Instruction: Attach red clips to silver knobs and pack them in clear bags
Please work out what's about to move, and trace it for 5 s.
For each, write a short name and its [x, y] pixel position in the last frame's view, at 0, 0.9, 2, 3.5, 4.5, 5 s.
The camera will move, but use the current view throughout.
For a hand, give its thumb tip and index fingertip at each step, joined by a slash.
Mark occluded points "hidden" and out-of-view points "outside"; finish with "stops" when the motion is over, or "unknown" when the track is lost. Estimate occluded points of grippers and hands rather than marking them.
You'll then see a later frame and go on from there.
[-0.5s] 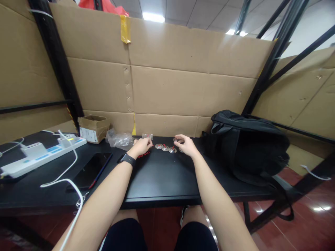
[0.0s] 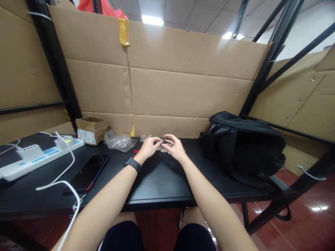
silver knob: [164, 141] [164, 141] [165, 141] [164, 142] [150, 145] [149, 149]
small red clip: [161, 141] [160, 141] [163, 140] [163, 142] [150, 143] [149, 146]
left hand: [162, 142]/[164, 143] [160, 142]/[161, 144] [164, 142]/[164, 142] [164, 144]/[165, 145] [153, 143]/[153, 145] [136, 150]/[138, 148]
right hand: [162, 145]/[164, 137] [162, 147]/[164, 140] [164, 144]/[167, 140] [166, 143]/[164, 145] [177, 150]/[178, 145] [181, 153]/[179, 147]

